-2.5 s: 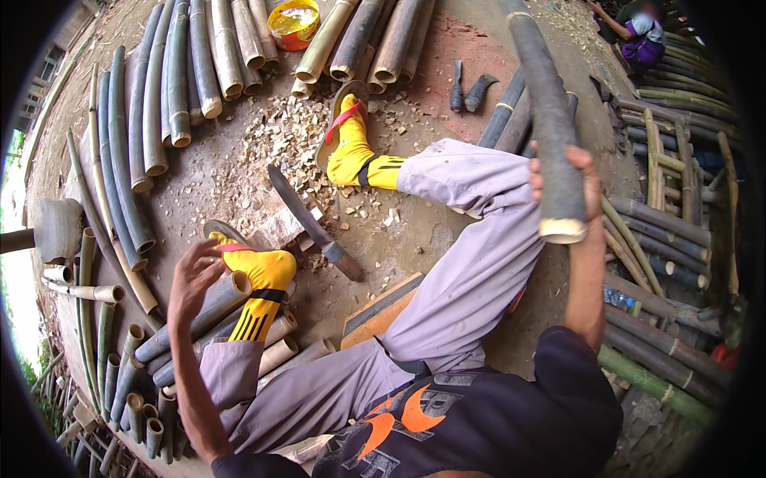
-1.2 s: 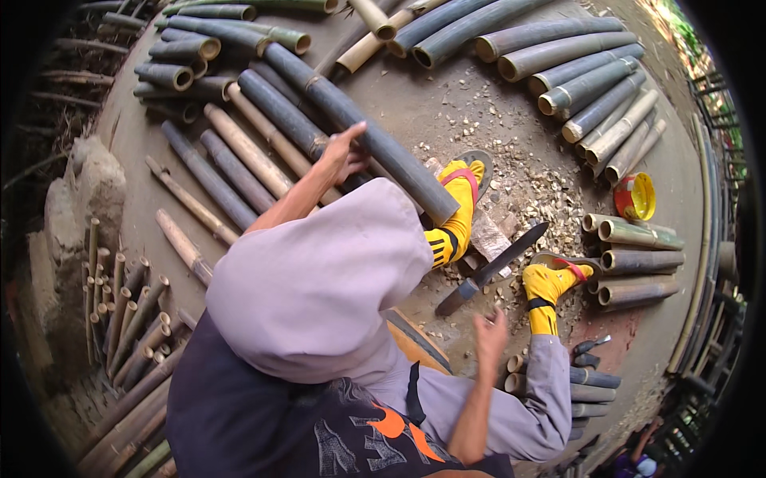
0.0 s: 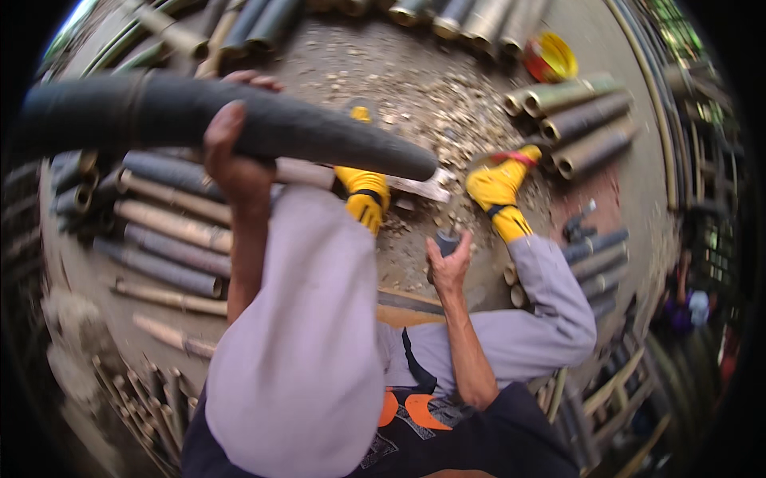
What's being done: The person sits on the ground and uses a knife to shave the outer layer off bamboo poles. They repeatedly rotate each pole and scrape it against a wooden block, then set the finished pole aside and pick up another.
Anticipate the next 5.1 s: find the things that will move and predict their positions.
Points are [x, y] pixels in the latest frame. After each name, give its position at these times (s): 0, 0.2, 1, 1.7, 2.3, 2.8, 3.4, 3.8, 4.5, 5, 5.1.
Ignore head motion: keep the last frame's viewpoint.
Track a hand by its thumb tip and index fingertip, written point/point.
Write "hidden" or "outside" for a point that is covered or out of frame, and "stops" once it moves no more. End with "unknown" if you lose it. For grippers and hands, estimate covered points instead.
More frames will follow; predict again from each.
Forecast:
dark bamboo pole with a node ring: [221, 117] [286, 121] [359, 115] [355, 115] [332, 108] [329, 118] [343, 117] [317, 122] [331, 119] [326, 120] [334, 117]
long knife: [448, 234] [452, 195] [444, 180] [446, 198] [443, 181] [458, 175] [443, 201] [467, 177] [459, 170] [450, 193] [441, 176]
left hand: [231, 114]/[225, 74] [264, 121]/[246, 68] [318, 117]/[305, 41] [283, 140]/[318, 42] [295, 92]/[272, 44] [271, 136]/[280, 52] [287, 148]/[316, 56] [283, 111]/[254, 58] [300, 126]/[277, 50] [280, 152]/[285, 61] [282, 152]/[288, 55]
right hand: [429, 240]/[444, 234] [431, 232]/[446, 228] [427, 213]/[435, 215] [426, 210]/[436, 213] [430, 212]/[435, 218] [434, 216]/[445, 217] [426, 216]/[437, 218] [427, 212]/[438, 215] [434, 212]/[442, 210] [430, 212]/[437, 210] [425, 210]/[432, 213]

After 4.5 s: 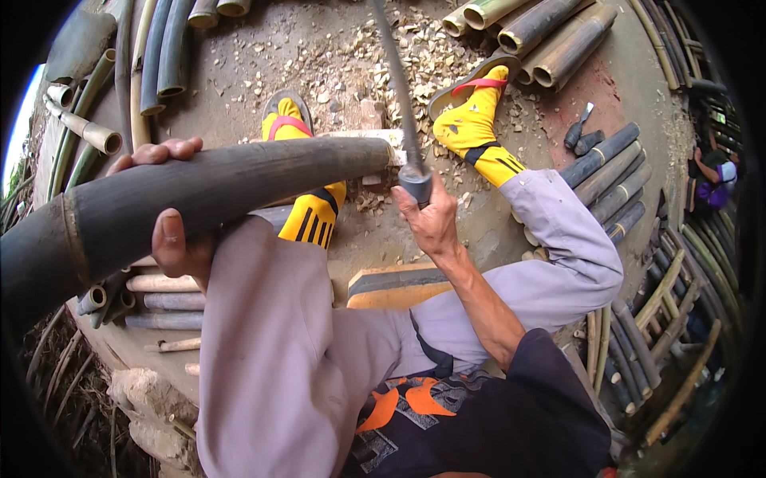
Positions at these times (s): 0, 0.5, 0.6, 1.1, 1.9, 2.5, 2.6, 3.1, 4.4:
long knife: [408, 129] [410, 157] [396, 139] [396, 139] [423, 127] [399, 134] [402, 127] [418, 129] [420, 125]
left hand: [163, 223]/[123, 151] [170, 245]/[133, 157] [167, 249]/[126, 157] [158, 219]/[123, 158] [143, 213]/[113, 173] [152, 234]/[113, 163] [150, 241]/[114, 167] [153, 272]/[117, 177] [138, 234]/[113, 179]

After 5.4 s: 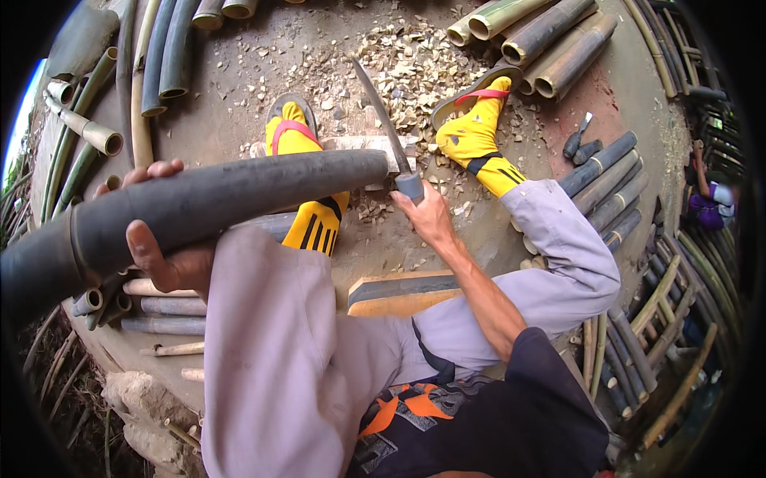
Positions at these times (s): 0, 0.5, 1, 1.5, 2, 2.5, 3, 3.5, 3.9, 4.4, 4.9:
dark bamboo pole with a node ring: [186, 207] [194, 217] [192, 226] [187, 238] [197, 256] [158, 80] [111, 89] [163, 91] [201, 159] [201, 165] [195, 164]
long knife: [396, 143] [408, 138] [401, 164] [400, 144] [400, 144] [399, 140] [398, 139] [420, 136] [422, 138] [431, 135] [400, 144]
left hand: [145, 229]/[116, 169] [166, 278]/[116, 191] [189, 293]/[129, 190] [204, 308]/[144, 211] [210, 316]/[161, 230] [100, 59]/[104, 50] [120, 99]/[105, 90] [91, 100]/[106, 70] [154, 150]/[170, 110] [150, 171]/[146, 118] [156, 188]/[137, 117]
right hand: [399, 192]/[409, 188] [398, 197]/[413, 187] [395, 194]/[408, 187] [399, 192]/[409, 191] [399, 196]/[409, 193] [400, 189]/[413, 181] [396, 189]/[411, 182] [410, 196]/[425, 186] [409, 202]/[429, 187] [401, 192]/[419, 180] [403, 187]/[413, 179]

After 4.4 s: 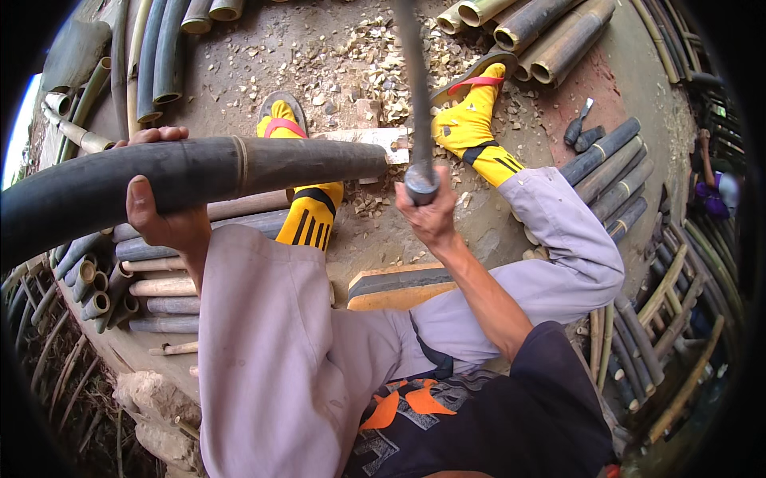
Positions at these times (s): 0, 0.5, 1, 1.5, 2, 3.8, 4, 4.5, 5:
dark bamboo pole with a node ring: [186, 173] [180, 173] [176, 183] [170, 198] [172, 191] [176, 204] [161, 199] [170, 208] [172, 203]
long knife: [421, 125] [392, 136] [397, 133] [406, 120] [387, 138] [405, 124] [379, 136] [400, 127] [417, 118]
left hand: [136, 184]/[132, 133] [143, 199]/[123, 133] [114, 200]/[114, 153] [125, 222]/[112, 166] [118, 228]/[107, 164] [119, 256]/[99, 189] [90, 237]/[86, 182] [105, 250]/[92, 198] [111, 235]/[97, 193]

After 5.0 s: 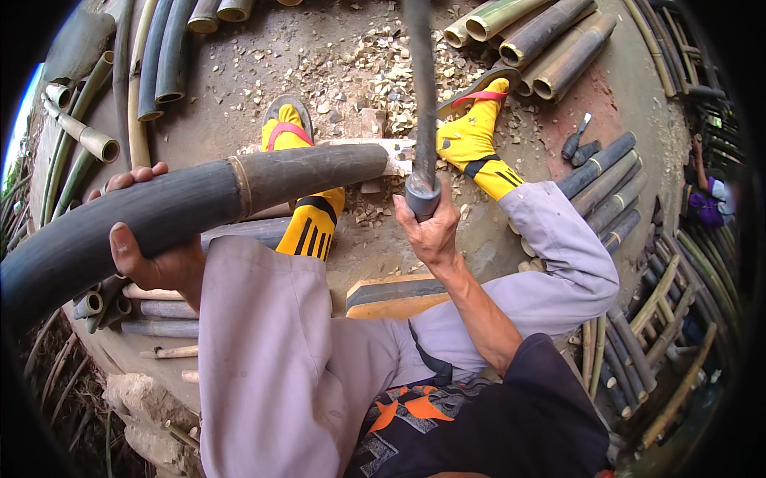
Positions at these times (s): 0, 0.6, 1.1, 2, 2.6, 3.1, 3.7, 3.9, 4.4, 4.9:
dark bamboo pole with a node ring: [180, 204] [178, 204] [191, 197] [184, 213] [185, 218] [182, 224] [143, 156] [134, 199] [303, 306] [285, 289]
long knife: [426, 131] [386, 135] [413, 140] [434, 133] [395, 144] [389, 142] [392, 146] [395, 146] [371, 172] [338, 170]
left hand: [115, 234]/[100, 188] [123, 243]/[97, 176] [139, 259]/[115, 167] [123, 268]/[95, 197] [117, 262]/[94, 205] [128, 310]/[75, 217] [65, 276]/[58, 222] [63, 315]/[67, 233] [258, 371]/[294, 322] [264, 320]/[302, 306]
right hand: [396, 197]/[414, 184] [390, 191]/[402, 183] [402, 199]/[414, 191] [403, 195]/[418, 183] [394, 202]/[405, 189] [388, 200]/[397, 194] [385, 180]/[398, 176] [386, 190]/[403, 177] [371, 206]/[385, 184] [355, 193]/[364, 177]

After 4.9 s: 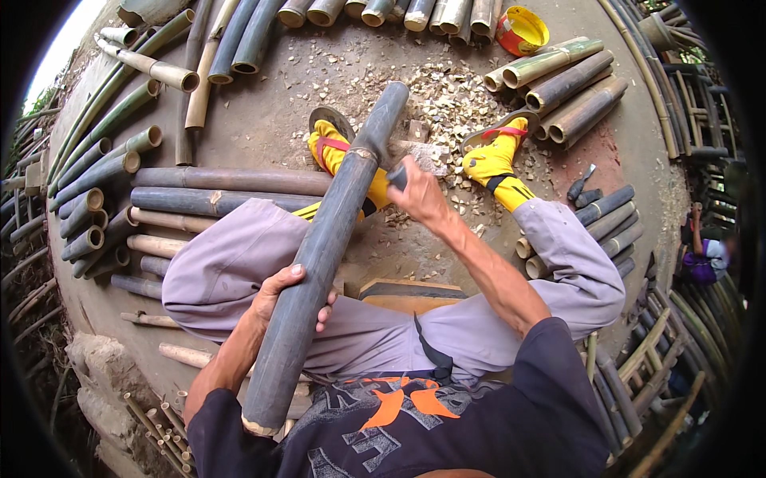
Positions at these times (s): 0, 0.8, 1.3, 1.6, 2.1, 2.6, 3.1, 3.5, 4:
dark bamboo pole with a node ring: [323, 247] [321, 236] [319, 236] [322, 235] [325, 233] [324, 234] [326, 231] [323, 229] [323, 225]
long knife: [383, 166] [363, 160] [331, 173] [337, 171] [356, 167] [386, 156] [385, 123] [341, 166] [360, 154]
left hand: [298, 270]/[332, 272] [290, 261]/[331, 266] [292, 254]/[332, 258] [292, 253]/[334, 257] [298, 253]/[337, 258] [301, 251]/[334, 254] [298, 248]/[337, 252] [296, 256]/[336, 251] [293, 245]/[340, 249]
right hand: [393, 189]/[403, 176] [387, 194]/[392, 178] [376, 207]/[382, 188] [380, 196]/[388, 183] [380, 197]/[386, 183] [392, 176]/[399, 168] [395, 162]/[407, 154] [377, 197]/[383, 186] [379, 182]/[388, 171]

